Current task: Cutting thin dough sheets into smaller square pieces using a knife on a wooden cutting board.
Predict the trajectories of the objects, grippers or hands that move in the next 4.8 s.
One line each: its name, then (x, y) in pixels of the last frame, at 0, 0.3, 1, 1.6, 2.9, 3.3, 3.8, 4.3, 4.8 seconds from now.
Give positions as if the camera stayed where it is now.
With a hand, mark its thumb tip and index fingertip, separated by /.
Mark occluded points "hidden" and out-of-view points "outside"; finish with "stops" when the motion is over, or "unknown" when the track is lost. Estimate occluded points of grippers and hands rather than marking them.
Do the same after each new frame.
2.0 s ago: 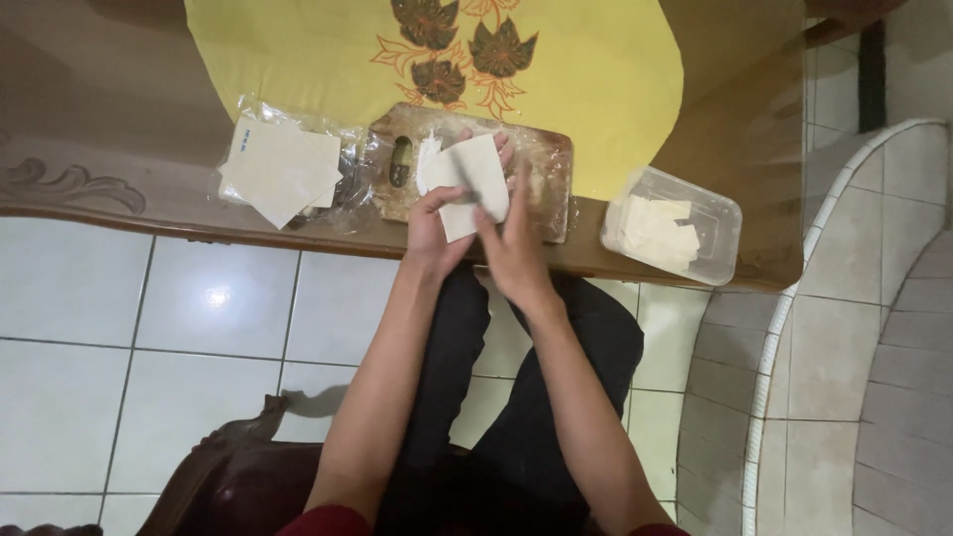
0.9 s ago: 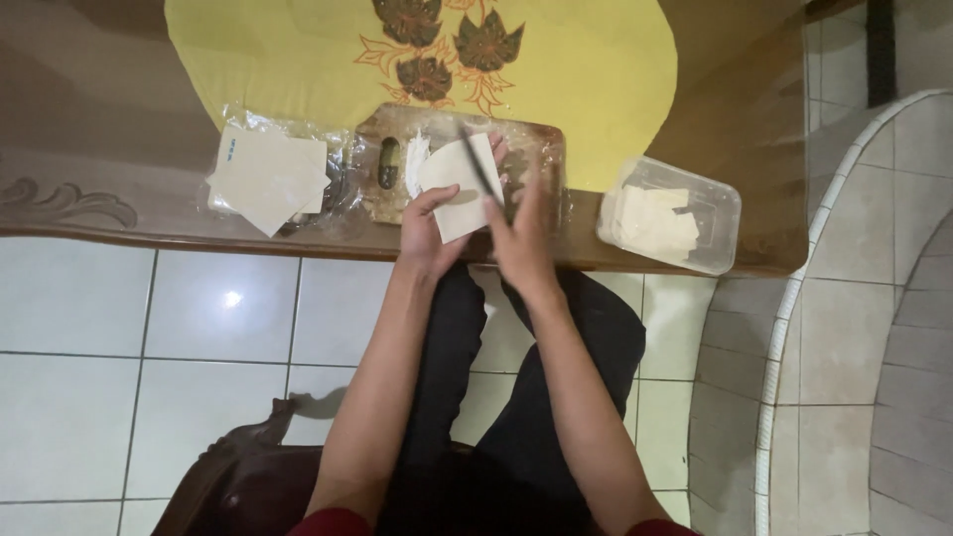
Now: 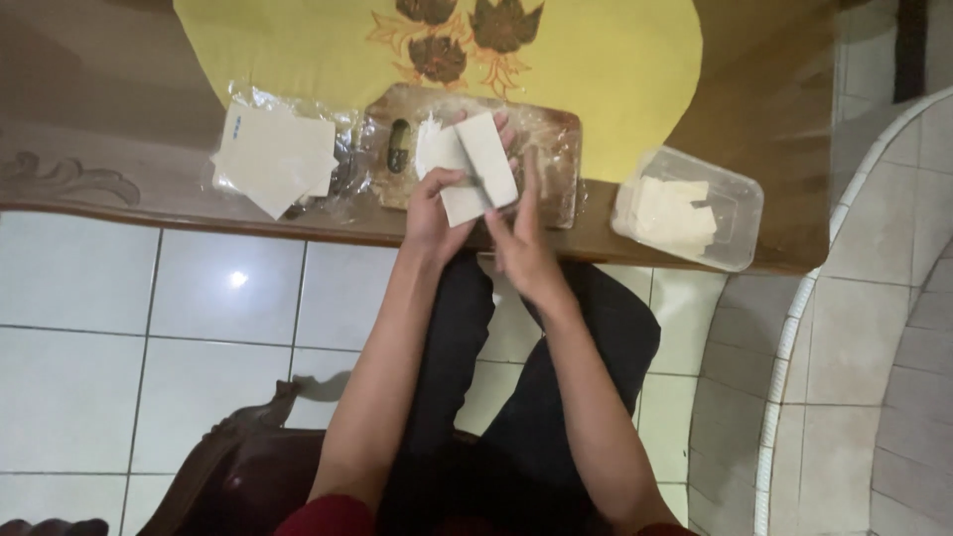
black kitchen knife: (487, 201) (480, 200) (479, 201) (480, 193) (505, 183) (474, 199) (499, 191) (520, 183) (509, 187)
left hand: (466, 159)/(485, 111) (457, 172)/(477, 130) (466, 161)/(488, 133) (459, 174)/(476, 148) (470, 168)/(489, 148) (455, 172)/(478, 153) (467, 174)/(488, 147) (459, 180)/(481, 151) (473, 169)/(499, 123)
right hand: (487, 199)/(531, 144) (483, 213)/(528, 151) (483, 209)/(512, 154) (504, 192)/(540, 145) (509, 183)/(550, 131) (470, 200)/(507, 134) (499, 199)/(536, 134) (526, 189)/(563, 142) (512, 188)/(545, 135)

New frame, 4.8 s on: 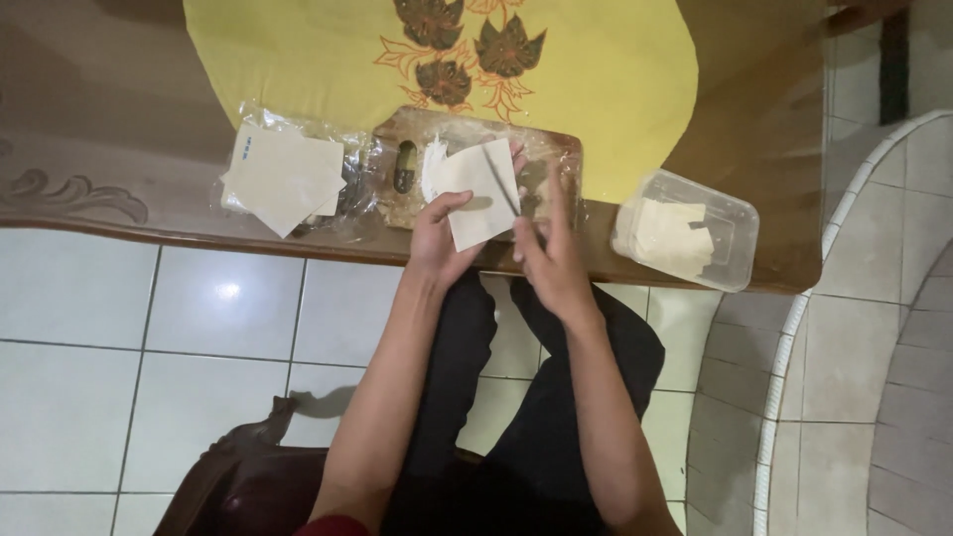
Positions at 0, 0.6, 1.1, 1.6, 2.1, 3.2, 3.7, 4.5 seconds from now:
square dough sheet: (478, 192) (476, 191) (466, 186) (461, 189) (462, 190) (523, 223) (501, 196) (479, 188)
black kitchen knife: (515, 210) (496, 209) (477, 199) (492, 192) (506, 208) (613, 203) (561, 217) (491, 213)
left hand: (479, 192)/(505, 148) (456, 158)/(491, 136) (463, 175)/(481, 156) (464, 177)/(486, 136) (456, 158)/(476, 135) (466, 192)/(545, 174) (493, 192)/(511, 148) (477, 191)/(488, 164)
right hand: (518, 212)/(550, 161) (497, 209)/(525, 163) (478, 201)/(518, 150) (488, 194)/(540, 143) (493, 207)/(549, 156) (566, 204)/(659, 159) (550, 223)/(599, 174) (490, 209)/(534, 171)

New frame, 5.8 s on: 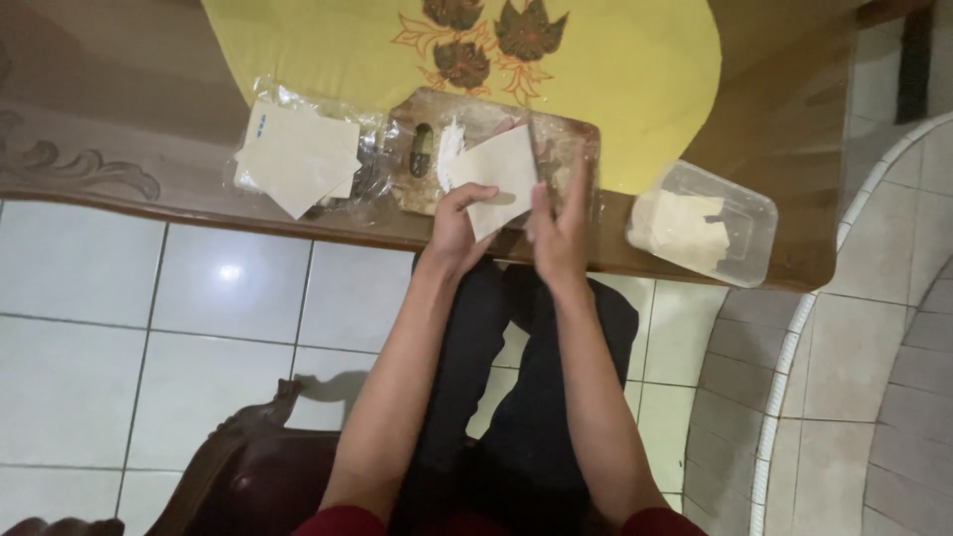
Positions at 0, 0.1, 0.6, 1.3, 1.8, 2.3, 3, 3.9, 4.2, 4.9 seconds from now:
square dough sheet: (496, 180) (497, 180) (487, 170) (517, 176) (525, 178) (513, 175) (516, 177) (551, 194) (540, 201) (512, 168)
black kitchen knife: (538, 180) (518, 186) (546, 191) (562, 191) (531, 203) (562, 193) (566, 199) (634, 200) (623, 198) (565, 230)
left hand: (498, 185)/(511, 164) (490, 198)/(502, 176) (484, 176)/(495, 146) (513, 163)/(534, 139) (516, 184)/(537, 169) (502, 179)/(526, 138) (510, 180)/(523, 139) (515, 202)/(552, 194) (532, 205)/(539, 203) (518, 176)/(542, 131)
right hand: (541, 180)/(584, 138) (523, 188)/(563, 143) (549, 191)/(603, 156) (560, 196)/(609, 167) (530, 212)/(595, 166) (562, 197)/(615, 162) (542, 201)/(600, 151) (590, 196)/(672, 170) (578, 202)/(652, 168) (575, 200)/(618, 166)

